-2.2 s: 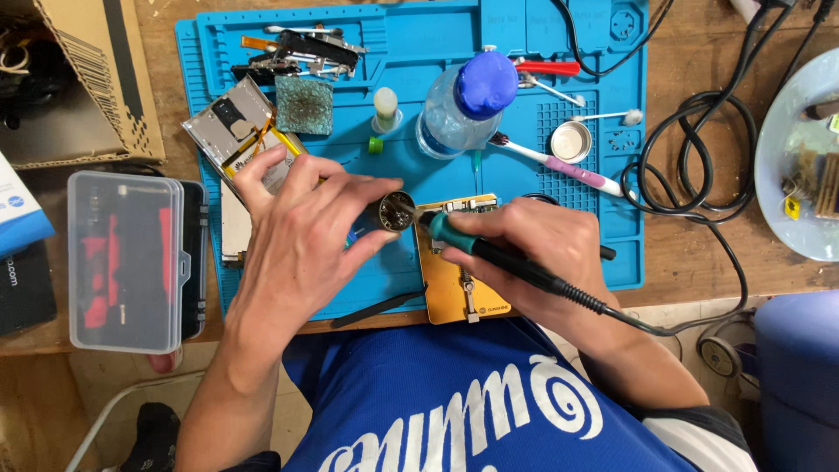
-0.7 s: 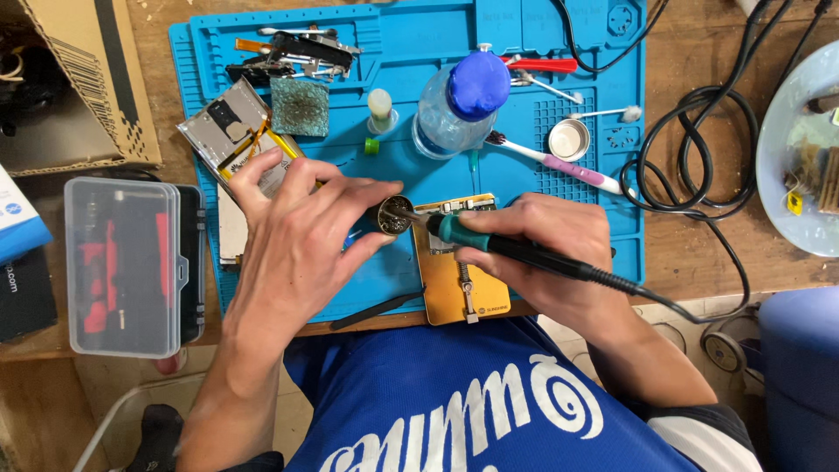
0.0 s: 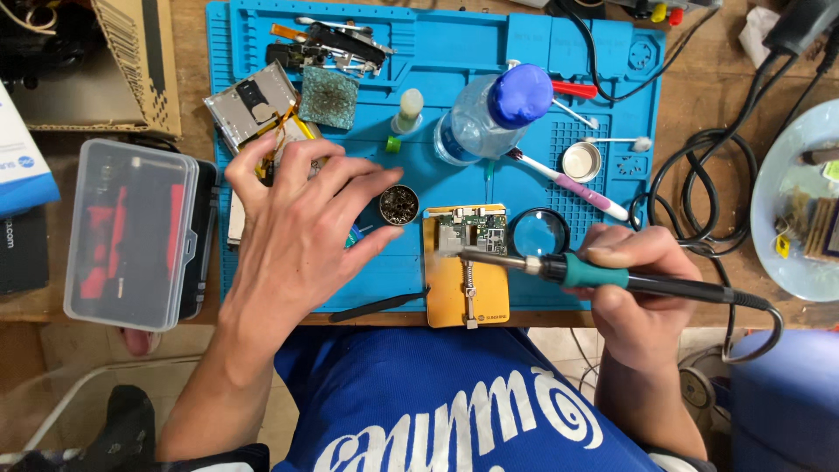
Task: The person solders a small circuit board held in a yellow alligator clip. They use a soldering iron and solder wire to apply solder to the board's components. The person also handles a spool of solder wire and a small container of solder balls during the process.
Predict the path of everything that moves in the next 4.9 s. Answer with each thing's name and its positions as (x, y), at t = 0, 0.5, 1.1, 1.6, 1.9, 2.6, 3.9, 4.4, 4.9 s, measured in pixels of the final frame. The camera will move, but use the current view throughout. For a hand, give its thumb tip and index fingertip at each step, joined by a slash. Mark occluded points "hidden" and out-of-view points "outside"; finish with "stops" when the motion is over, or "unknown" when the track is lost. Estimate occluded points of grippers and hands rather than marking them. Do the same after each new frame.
soldering iron with green grip: (596, 275) (609, 274) (581, 287) (567, 310) (629, 317) (590, 296) (580, 255) (625, 289) (635, 274)
blue spool of solder wire: (350, 236) (350, 236) (361, 272) (413, 310) (452, 333) (469, 312) (473, 293) (497, 315) (518, 298)
left hand: (405, 230)/(392, 173) (370, 271)/(325, 217) (368, 297)/(350, 246) (394, 336)/(407, 298) (412, 386)/(479, 300) (479, 365)/(447, 283) (465, 304)/(488, 346) (504, 345)/(480, 305) (524, 319)/(517, 287)
right hand: (603, 295)/(598, 263) (622, 288)/(608, 258) (607, 320)/(595, 301) (520, 355)/(551, 345) (589, 347)/(592, 356) (501, 351)/(548, 333) (487, 345)/(542, 291) (521, 353)/(599, 341) (520, 353)/(610, 313)

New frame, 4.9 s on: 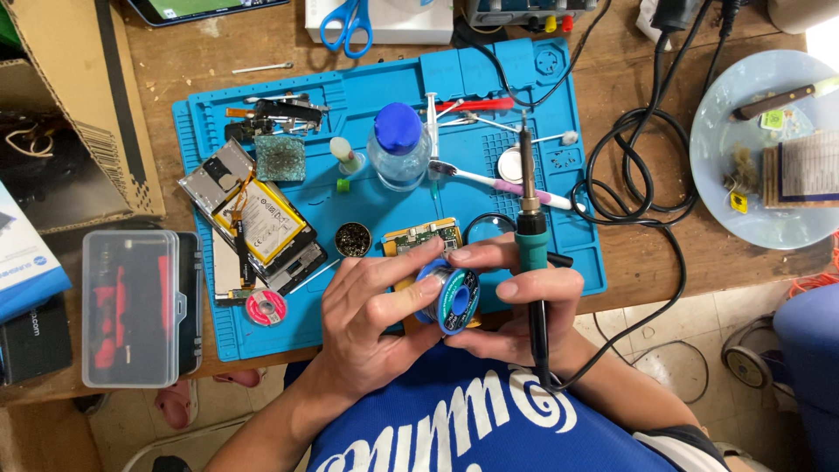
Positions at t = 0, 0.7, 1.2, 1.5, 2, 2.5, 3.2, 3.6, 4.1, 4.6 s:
soldering iron with green grip: (532, 254) (544, 270) (530, 284) (556, 298) (507, 276) (498, 266) (496, 281) (491, 292) (526, 277) (503, 301)
blue spool of solder wire: (446, 296) (453, 307) (442, 328) (406, 337) (407, 319) (432, 303) (441, 313) (443, 316) (461, 305) (447, 322)
left hand: (457, 314)/(433, 286) (431, 322)/(437, 285) (433, 347)/(436, 283) (411, 361)/(393, 308) (430, 343)/(390, 302) (442, 335)/(420, 284) (420, 330)/(426, 294) (408, 307)/(416, 294) (420, 332)/(418, 265) (419, 330)/(417, 300)
right hand: (454, 345)/(511, 292) (459, 349)/(521, 309) (459, 362)/(515, 330) (627, 371)/(579, 297) (461, 367)/(503, 304) (458, 351)/(499, 287) (445, 347)/(488, 307) (436, 343)/(482, 318) (463, 349)/(525, 307) (442, 359)/(493, 333)

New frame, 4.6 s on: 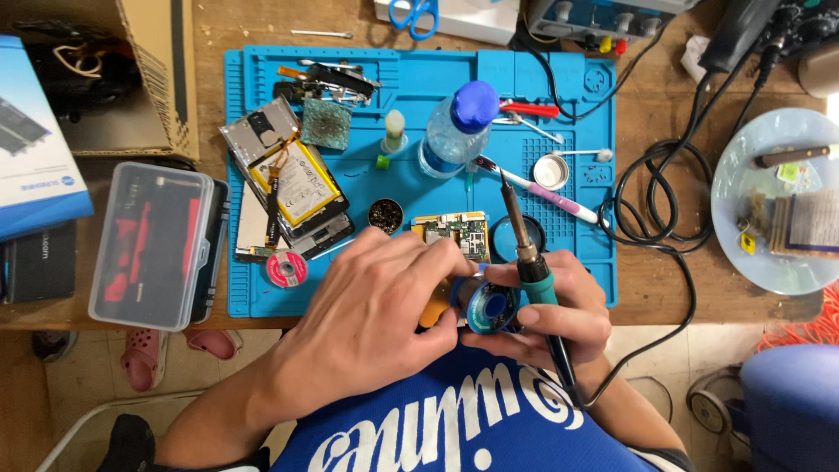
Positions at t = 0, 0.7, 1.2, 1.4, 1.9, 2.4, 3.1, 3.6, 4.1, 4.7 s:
soldering iron with green grip: (540, 291) (537, 289) (551, 286) (568, 287) (580, 294) (537, 277) (557, 288) (547, 268) (537, 280) (555, 271)
blue spool of solder wire: (482, 303) (481, 302) (489, 300) (470, 288) (456, 295) (458, 283) (465, 296) (488, 281) (461, 288) (465, 278)
left hand: (454, 307)/(458, 277) (441, 278)/(463, 269) (483, 316)/(493, 261) (470, 313)/(463, 251) (470, 354)/(431, 270) (494, 318)/(447, 273) (487, 321)/(479, 294) (507, 303)/(485, 277) (499, 308)/(496, 309) (499, 299)/(500, 291)
right hand: (468, 341)/(529, 318) (468, 338)/(525, 310) (480, 350)/(534, 309) (567, 343)/(535, 306) (567, 348)/(552, 319) (470, 333)/(494, 298) (518, 330)/(524, 315) (495, 310)/(506, 287) (497, 305)/(502, 299) (506, 303)/(514, 298)

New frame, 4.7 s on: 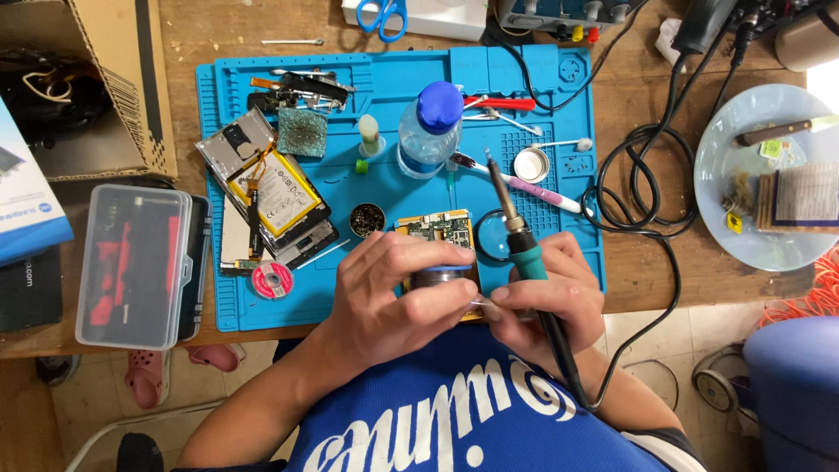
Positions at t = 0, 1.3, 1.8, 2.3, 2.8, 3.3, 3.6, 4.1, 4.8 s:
soldering iron with green grip: (531, 266) (511, 286) (576, 264) (585, 263) (565, 261) (588, 264) (552, 248) (554, 253) (565, 251)
blue spool of solder wire: (439, 279) (400, 303) (367, 297) (340, 281) (345, 272) (332, 260) (336, 248) (341, 253) (350, 258)
left hand: (475, 299)/(474, 290) (452, 319)/(444, 314) (417, 310)/(413, 305) (380, 272)/(376, 267) (381, 264)/(377, 259) (376, 256)/(373, 247) (381, 245)/(374, 237) (382, 251)/(378, 241) (390, 259)/(388, 248)
right hand: (485, 301)/(492, 296) (478, 311)/(467, 314) (539, 286)/(534, 293) (616, 342)/(614, 253) (580, 291)/(595, 261) (611, 258)/(588, 250) (558, 279)/(582, 253) (579, 278)/(584, 252) (590, 279)/(586, 251)

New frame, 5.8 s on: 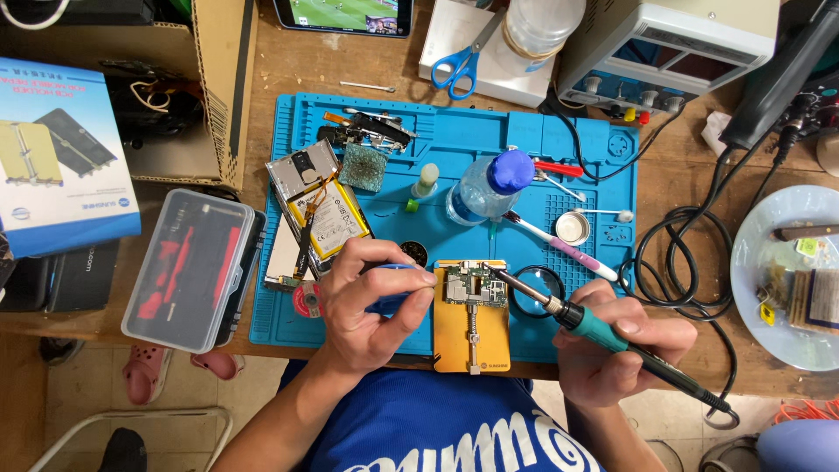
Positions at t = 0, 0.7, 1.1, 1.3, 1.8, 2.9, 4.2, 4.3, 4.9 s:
blue spool of solder wire: (391, 287) (388, 285) (389, 291) (387, 292) (388, 293) (388, 293) (393, 295) (393, 294) (377, 299)
right hand: (632, 355)/(625, 332) (638, 344)/(628, 325) (637, 337)/(623, 319) (642, 339)/(626, 319) (637, 338)/(622, 318) (632, 338)/(619, 317) (628, 335)/(614, 318) (625, 334)/(608, 315) (612, 323)/(613, 311)

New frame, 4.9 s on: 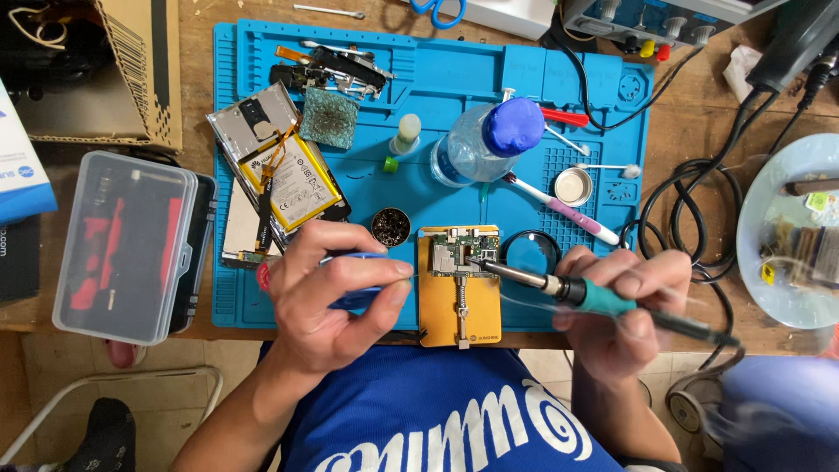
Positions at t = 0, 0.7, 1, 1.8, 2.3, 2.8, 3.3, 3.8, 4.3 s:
soldering iron with green grip: (606, 300) (575, 336) (603, 314) (619, 294) (605, 306) (593, 308) (592, 309) (598, 311) (588, 313)
black tweezers: (399, 337) (399, 337) (399, 337) (399, 337) (399, 337) (447, 371) (448, 362) (449, 354) (452, 347)
left hand: (401, 276)/(401, 270) (389, 257)/(384, 277) (405, 268)/(395, 267) (417, 326)/(390, 318) (406, 323)/(392, 314) (451, 357)/(446, 323) (456, 338)/(446, 314) (457, 328)/(447, 310) (458, 319)/(448, 305)
right hand: (629, 309)/(628, 293) (575, 361)/(593, 357) (632, 343)/(613, 327) (615, 300)/(634, 282) (595, 311)/(618, 299) (577, 318)/(599, 301) (575, 316)/(599, 303) (593, 319)/(604, 310) (574, 318)/(598, 314)

